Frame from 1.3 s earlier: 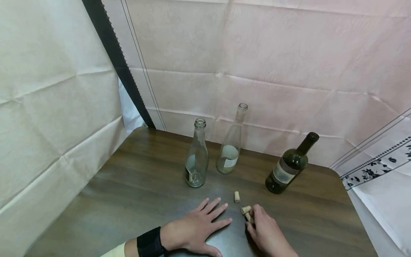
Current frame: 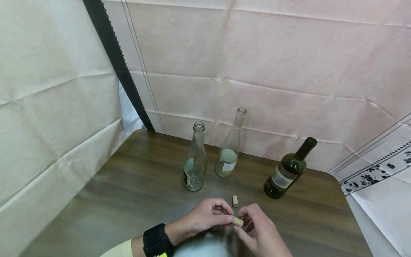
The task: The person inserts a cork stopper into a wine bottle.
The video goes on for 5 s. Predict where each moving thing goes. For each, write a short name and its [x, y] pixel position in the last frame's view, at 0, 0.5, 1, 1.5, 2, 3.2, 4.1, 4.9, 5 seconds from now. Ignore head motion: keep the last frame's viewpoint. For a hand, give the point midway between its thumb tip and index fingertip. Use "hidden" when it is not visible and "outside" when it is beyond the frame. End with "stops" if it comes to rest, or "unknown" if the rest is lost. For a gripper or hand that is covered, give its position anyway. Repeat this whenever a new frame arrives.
wide clear glass bottle: [195, 163] [195, 163] [195, 163] [195, 163] [195, 163] [203, 179] [208, 191] stops
tan cork stopper: [238, 221] [235, 210] [238, 217] [238, 218] [236, 220] [243, 217] [236, 218] [230, 171] [228, 166]
left hand: [232, 218] [230, 213] [233, 222] [222, 197] [195, 136] [209, 150] [214, 165] stops
right hand: [235, 222] [240, 208] [240, 215] [240, 218] [239, 219] [245, 215] [238, 214] [228, 168] [228, 164]

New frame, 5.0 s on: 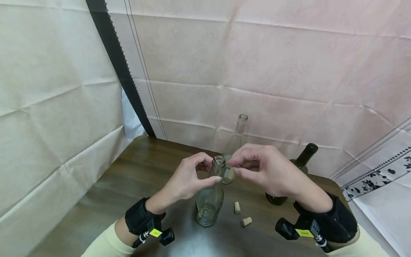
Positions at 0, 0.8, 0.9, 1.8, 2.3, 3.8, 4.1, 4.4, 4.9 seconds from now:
wide clear glass bottle: [210, 198] [210, 198] [210, 198] [209, 198] [210, 198] [210, 198] [209, 197] [210, 197] [197, 185]
tan cork stopper: [231, 172] [220, 157] [220, 158] [218, 158] [220, 159] [219, 161] [218, 160] [217, 158] [200, 144]
left hand: [216, 173] [215, 175] [215, 175] [215, 175] [215, 176] [215, 176] [215, 177] [215, 174] [201, 159]
right hand: [231, 169] [218, 153] [217, 154] [215, 159] [219, 157] [217, 159] [217, 160] [241, 150] [263, 181]

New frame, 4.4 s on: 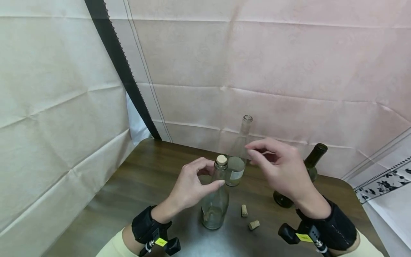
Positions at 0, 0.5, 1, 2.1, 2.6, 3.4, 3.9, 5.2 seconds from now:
wide clear glass bottle: [215, 200] [206, 190] [200, 182] [203, 178] stops
tan cork stopper: [222, 160] [206, 146] [200, 141] stops
tan cork stopper: [254, 225] [254, 225] [254, 225] [254, 225] [254, 225] [253, 222] [256, 211] [250, 219]
left hand: [219, 176] [205, 162] [200, 155] [222, 224] [222, 225] [223, 228] [241, 222] [250, 220]
right hand: [245, 152] [270, 183] [274, 192] [262, 218] [260, 220] [251, 222] [256, 208] [257, 215]

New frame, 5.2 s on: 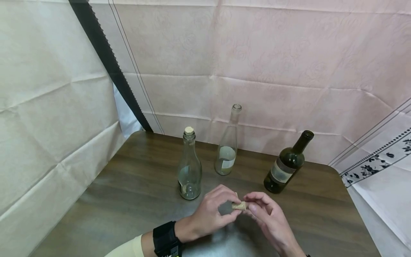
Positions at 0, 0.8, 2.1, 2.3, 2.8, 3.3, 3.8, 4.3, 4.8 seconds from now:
slender clear bottle with white label: [227, 146] [227, 146] [231, 146] [231, 146] [229, 151] [225, 170] [227, 188] [227, 196] [227, 198]
tan cork stopper: [239, 206] [237, 212] [246, 211] [248, 209] [252, 208] [254, 206] [254, 206] stops
left hand: [239, 207] [237, 214] [235, 119] [235, 119] [233, 123] [234, 139] [236, 158] [237, 168] [235, 173]
right hand: [246, 202] [240, 212] [249, 213] [250, 212] [255, 209] [258, 208] [258, 208] [257, 208] [254, 208]

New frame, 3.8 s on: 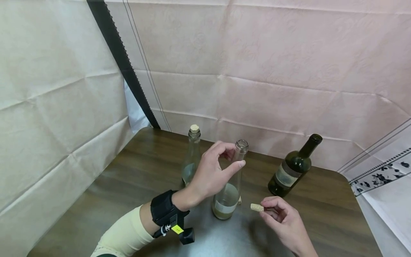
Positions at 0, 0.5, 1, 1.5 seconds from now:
slender clear bottle with white label: [230, 187] [229, 195] stops
tan cork stopper: [257, 208] [257, 208] [255, 210] [261, 182]
left hand: [240, 158] [240, 167] [238, 173] [238, 174]
right hand: [260, 210] [260, 210] [256, 209] [260, 181]

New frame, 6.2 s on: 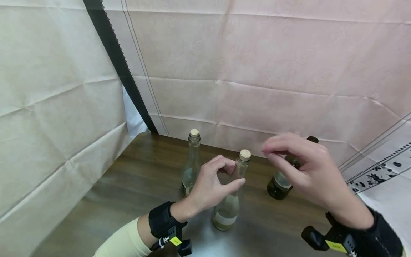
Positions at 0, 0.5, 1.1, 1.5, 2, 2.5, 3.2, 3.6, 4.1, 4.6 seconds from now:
slender clear bottle with white label: [229, 199] [230, 178] [231, 165] stops
tan cork stopper: [245, 155] [244, 131] [242, 123] stops
left hand: [239, 177] [240, 151] [239, 139] [238, 141] [233, 187] [222, 210] [223, 213] [223, 215] [224, 218] [226, 210]
right hand: [263, 155] [279, 182] [273, 201] [272, 201] [264, 202] [253, 215] [250, 213] [238, 202] [236, 200] [240, 201]

